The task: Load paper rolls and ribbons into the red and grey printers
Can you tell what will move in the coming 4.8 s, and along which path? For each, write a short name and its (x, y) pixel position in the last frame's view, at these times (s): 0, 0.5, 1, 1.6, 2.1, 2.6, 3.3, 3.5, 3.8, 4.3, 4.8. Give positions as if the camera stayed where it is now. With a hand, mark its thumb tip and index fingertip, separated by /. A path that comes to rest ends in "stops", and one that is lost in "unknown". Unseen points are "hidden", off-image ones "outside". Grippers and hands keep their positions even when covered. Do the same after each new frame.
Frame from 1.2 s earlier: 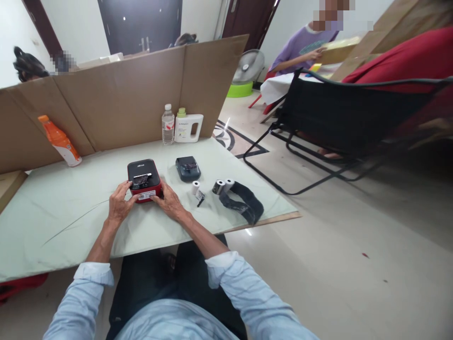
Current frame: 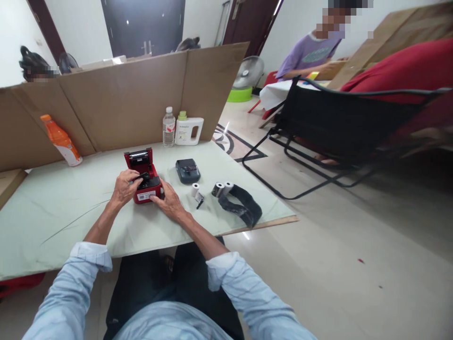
red and black printer: (146, 184) (141, 171) stops
roll with long black ribbon: hidden (142, 166) (143, 157) (187, 170) (201, 170) (221, 162) (234, 179) (236, 175) (239, 178) (236, 185) (236, 185)
black ribbon roll: (217, 190) (217, 190) hidden hidden hidden hidden hidden hidden (225, 177) (223, 179) (197, 190)
left hand: (141, 179)/(143, 179) (140, 167)/(143, 166) (149, 166)/(149, 166) (190, 173)/(194, 176) (204, 174)/(211, 172) (220, 166)/(230, 163) (235, 176)/(242, 179) (228, 174)/(240, 170) (217, 182)/(230, 173) (218, 181)/(232, 177) (190, 190)/(201, 190)
right hand: (152, 196)/(155, 176) (144, 167)/(147, 170) (147, 142)/(156, 148) (233, 177)/(232, 186) (246, 200)/(243, 205) (256, 205)/(248, 205) (266, 209)/(259, 212) (265, 211)/(258, 212) (266, 214)/(263, 206) (249, 211)/(267, 194) (229, 219)/(222, 224)

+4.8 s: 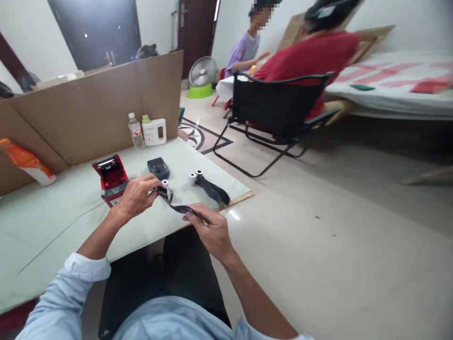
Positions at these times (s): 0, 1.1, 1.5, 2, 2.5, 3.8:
red and black printer: (113, 183) (113, 183) (113, 183) (113, 183) (113, 183) (117, 192)
black ribbon roll: (160, 191) (117, 188) (116, 193) (119, 193) (119, 190) (116, 196)
left hand: (154, 191)/(164, 190) (111, 189)/(116, 183) (102, 188)/(103, 180) (112, 187)/(117, 189) (110, 192)/(122, 190) (101, 180)/(98, 167)
right hand: (186, 211)/(182, 217) (131, 188)/(121, 188) (130, 191)/(119, 192) (132, 200)/(120, 200) (134, 197)/(120, 196) (125, 201)/(118, 199)

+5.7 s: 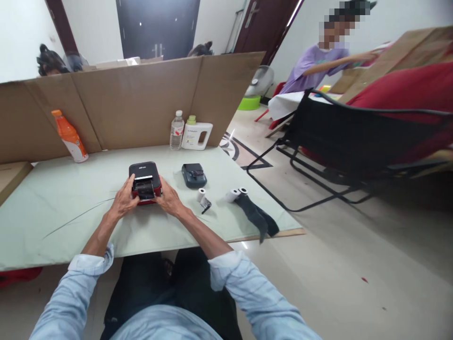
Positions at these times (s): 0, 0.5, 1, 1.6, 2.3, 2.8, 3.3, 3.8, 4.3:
red and black printer: (145, 182) (106, 188) (108, 185) stops
small grey printer: (194, 175) (194, 175) (194, 175) (194, 175) (194, 175) (194, 169) (176, 165) (155, 184) (156, 186)
left hand: (136, 196)/(134, 174) (103, 201)/(92, 181) unknown
right hand: (148, 195)/(151, 176) (110, 202)/(116, 178) (139, 212)/(136, 204) (208, 203)/(213, 194) (208, 204)/(208, 201) (204, 169)/(201, 171) (182, 172)/(180, 172) (160, 195)/(161, 184) (160, 198)/(163, 184)

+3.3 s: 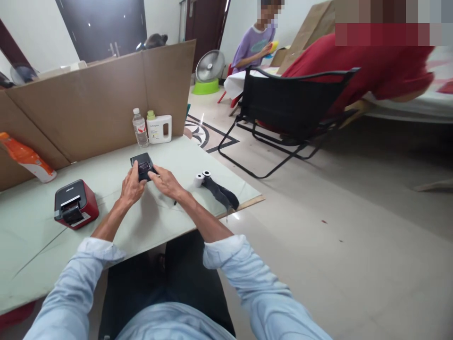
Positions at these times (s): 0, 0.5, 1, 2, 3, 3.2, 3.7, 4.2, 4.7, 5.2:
small grey printer: (143, 167) (128, 191) (129, 193) (127, 195) stops
left hand: (144, 181)/(137, 161) (129, 203)/(119, 185) (129, 201)/(122, 183) (130, 207)/(123, 193) (127, 202)/(125, 195) (119, 196)/(123, 195) (122, 192)/(122, 182) (122, 192)/(121, 180) (121, 189)/(121, 181) (121, 188)/(122, 181)
right hand: (148, 173)/(148, 174) (134, 201)/(134, 188) (136, 203)/(136, 188) stops

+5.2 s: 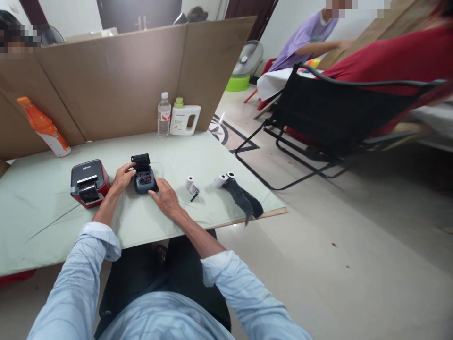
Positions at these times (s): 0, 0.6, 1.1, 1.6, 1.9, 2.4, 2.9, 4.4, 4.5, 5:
small grey printer: (144, 177) (144, 175) (146, 172) (167, 170) stops
small white paper roll: (190, 183) (190, 183) (190, 183) (190, 183) (188, 179) (185, 180) (188, 180) (141, 170) stops
roll with short dark strip: hidden (142, 172) (138, 164) (155, 151) (178, 151) (197, 170) (194, 168) (192, 176) stops
left hand: (136, 172)/(137, 166) (138, 175)/(142, 171) (138, 161)/(139, 164) (157, 147)/(154, 152) (181, 149)/(176, 153) (197, 172)/(197, 174) (196, 172)/(201, 167) (137, 173)/(139, 168) stops
right hand: (150, 191)/(151, 176) (150, 190)/(150, 175) (149, 189)/(150, 174) (179, 181)/(185, 171) (191, 186)/(187, 185) (187, 187)/(182, 188) (189, 187)/(184, 188) (150, 174)/(143, 174) (151, 173)/(144, 173) (152, 171)/(145, 171)

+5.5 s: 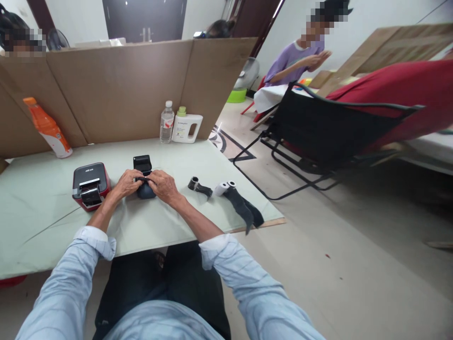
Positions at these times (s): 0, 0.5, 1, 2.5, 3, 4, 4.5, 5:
small grey printer: (145, 182) (145, 182) (144, 180) (146, 181) (145, 181) (146, 178) (168, 162) (179, 162)
left hand: (140, 182)/(147, 180) (140, 183)/(145, 182) (134, 171)/(139, 167) (145, 197)/(142, 177) (144, 195)/(141, 176) (143, 194)/(142, 165) (167, 176)/(164, 149) (176, 176)/(175, 149)
right hand: (149, 181)/(144, 181) (146, 182)/(143, 182) (145, 184)/(144, 186) (146, 193)/(149, 175) (146, 191)/(148, 175) (145, 188)/(152, 169) (146, 188)/(148, 192) (146, 189)/(149, 194)

